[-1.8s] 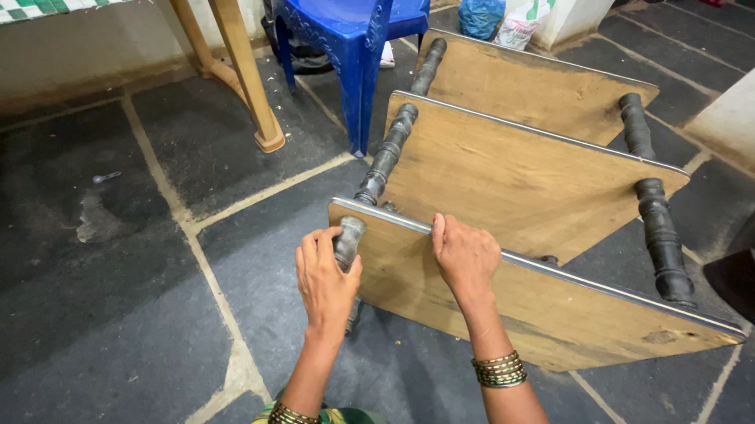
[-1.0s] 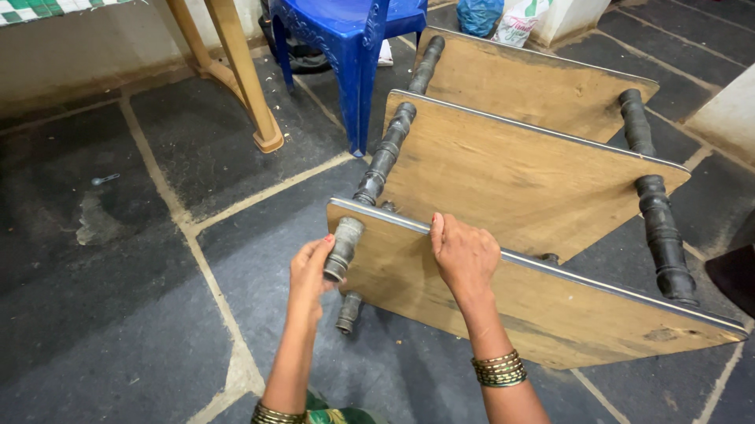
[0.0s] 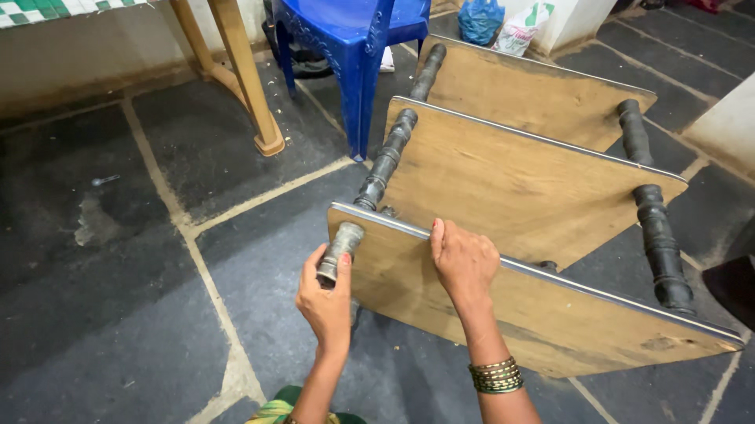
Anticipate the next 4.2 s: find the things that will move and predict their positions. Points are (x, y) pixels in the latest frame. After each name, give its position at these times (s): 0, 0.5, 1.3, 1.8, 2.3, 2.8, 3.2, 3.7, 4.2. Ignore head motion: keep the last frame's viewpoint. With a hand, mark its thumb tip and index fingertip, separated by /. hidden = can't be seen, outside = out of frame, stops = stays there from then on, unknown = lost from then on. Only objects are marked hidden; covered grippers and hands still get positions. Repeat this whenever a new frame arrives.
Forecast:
left hand: (344, 257)/(323, 247) (310, 257)/(347, 258) (352, 272)/(338, 245) (319, 258)/(338, 256) (356, 272)/(338, 239) (327, 256)/(339, 257) (359, 276)/(340, 238) (341, 261)/(320, 247) (354, 278)/(333, 236)

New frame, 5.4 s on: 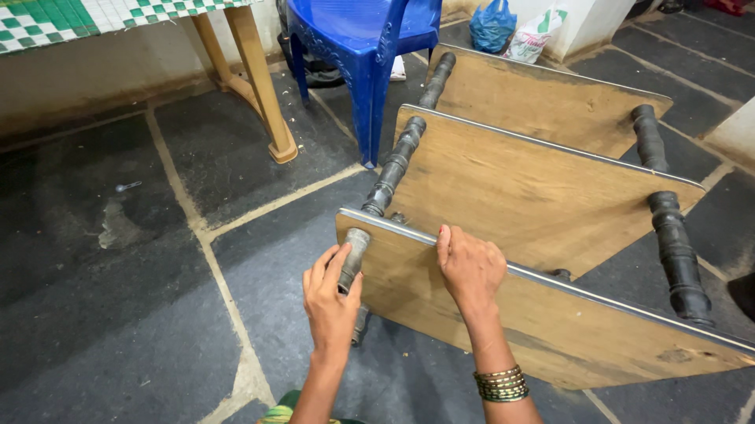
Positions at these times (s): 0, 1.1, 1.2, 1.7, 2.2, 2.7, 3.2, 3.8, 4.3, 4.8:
left hand: (358, 277)/(347, 245) (360, 269)/(337, 245) (348, 260)/(344, 248) (355, 276)/(360, 260) (361, 274)/(340, 243) (330, 261)/(351, 267) (340, 265)/(329, 252) (328, 259)/(354, 258) (357, 276)/(341, 244) (360, 271)/(321, 250)

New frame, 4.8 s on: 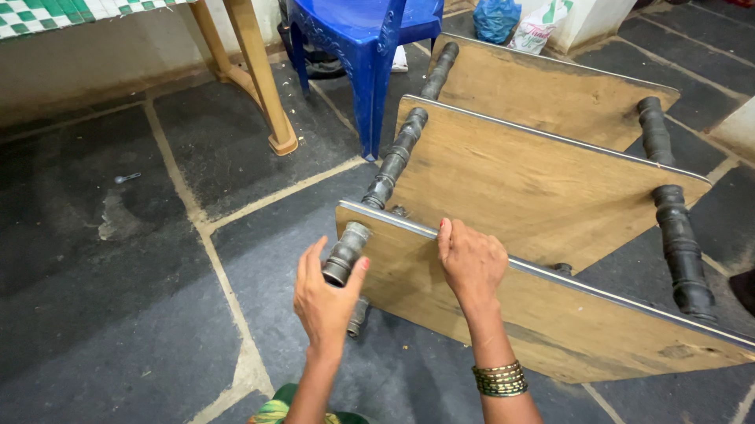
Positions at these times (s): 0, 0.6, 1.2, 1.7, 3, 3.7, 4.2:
short grey turned leg with screw: (346, 253) (350, 243) (345, 250) (341, 253) (345, 252) (352, 239) (348, 246)
left hand: (361, 262)/(322, 240) (349, 270)/(341, 235) (351, 262)/(328, 239) (320, 250)/(359, 256) (326, 250)/(337, 249) (368, 271)/(361, 245) (353, 261)/(341, 236)

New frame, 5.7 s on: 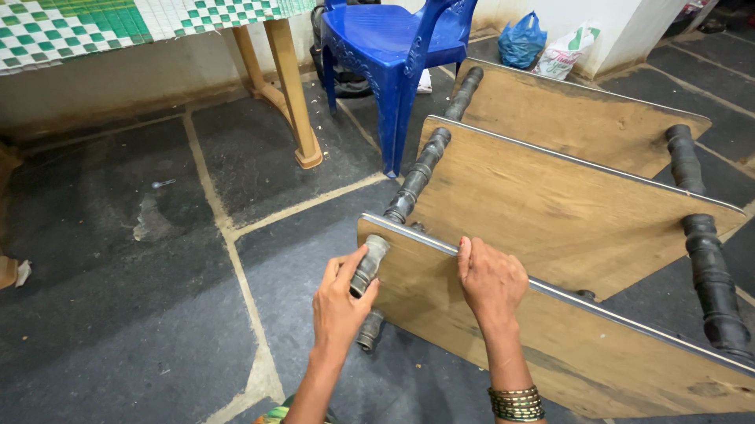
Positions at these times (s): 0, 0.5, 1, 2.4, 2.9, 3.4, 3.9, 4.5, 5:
short grey turned leg with screw: (368, 265) (365, 260) (365, 263) (341, 277) (348, 271) (334, 265) (348, 281) (340, 280) (326, 290)
three-tier wooden shelf unit: (564, 219) (561, 221) (560, 218) (560, 218) (560, 217) (557, 216) (551, 211) (547, 201) (547, 201)
left hand: (377, 283)/(363, 248) (356, 261)/(337, 249) (372, 282)/(358, 251) (321, 262)/(340, 278) (333, 268)/(349, 273) (345, 282)/(341, 260) (362, 310)/(351, 271) (354, 307)/(341, 271) (337, 316)/(325, 281)
right hand: (463, 239)/(476, 260) (462, 240)/(473, 259) (462, 239)/(472, 257) (460, 241)/(472, 261) (462, 239)/(473, 260) (461, 238)/(472, 258) (459, 236)/(473, 254) (406, 240)/(425, 213) (322, 293)/(328, 267)

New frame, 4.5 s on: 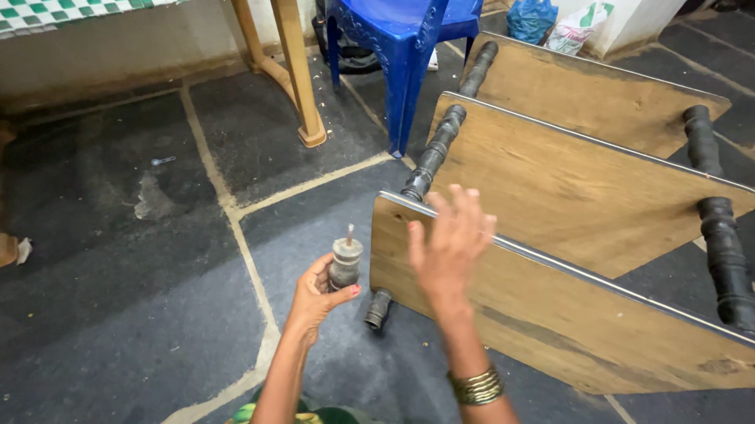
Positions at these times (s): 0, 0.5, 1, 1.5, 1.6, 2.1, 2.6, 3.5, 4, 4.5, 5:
short grey turned leg with screw: (344, 263) (331, 273) (320, 311) hidden hidden hidden hidden hidden hidden hidden (310, 321)
short grey turned leg: (377, 309) (377, 309) (377, 309) (377, 309) (377, 309) (377, 309) (370, 311) (362, 308) (363, 307) (362, 308) hidden
three-tier wooden shelf unit: (578, 197) (578, 197) (578, 197) (578, 197) (578, 197) (578, 197) (578, 197) (541, 185) (543, 186) (539, 186) (532, 189)
left hand: (359, 290)/(345, 254) (341, 299)/(329, 264) (318, 296)/(301, 273) (313, 294)/(308, 277) (313, 292)/(308, 277) (325, 293)/(322, 281) (339, 294)/(336, 281) (339, 287)/(336, 275) (341, 288)/(336, 275) (368, 265)/(360, 240) (436, 211)/(414, 223)
right hand: (415, 223)/(435, 195) (327, 276)/(333, 250) (313, 319)/(320, 297) (319, 317)/(319, 300) (315, 317)/(316, 297) (347, 312)/(352, 317) (364, 329)/(369, 342) (375, 313)/(382, 312) (365, 300)/(359, 301) stops

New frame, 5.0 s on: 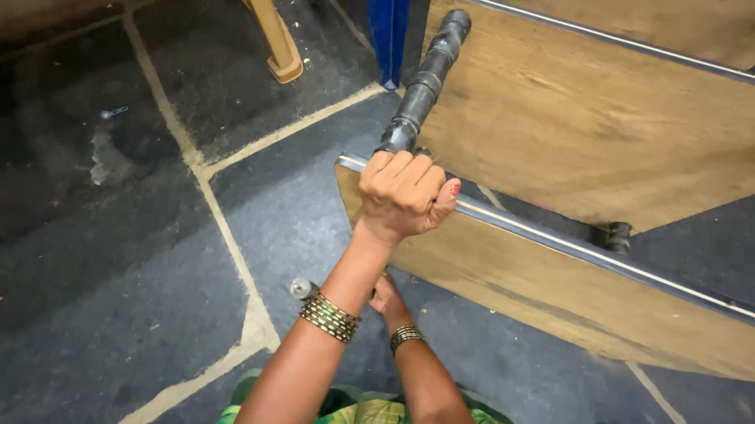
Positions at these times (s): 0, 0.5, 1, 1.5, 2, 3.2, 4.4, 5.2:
three-tier wooden shelf unit: (590, 130) (586, 125) (577, 131) (578, 132) (584, 130) (544, 133) (550, 127) (557, 126)
right hand: (366, 262)/(362, 259) (367, 266)/(366, 258) (374, 263)/(368, 258) (377, 271)/(364, 262) stops

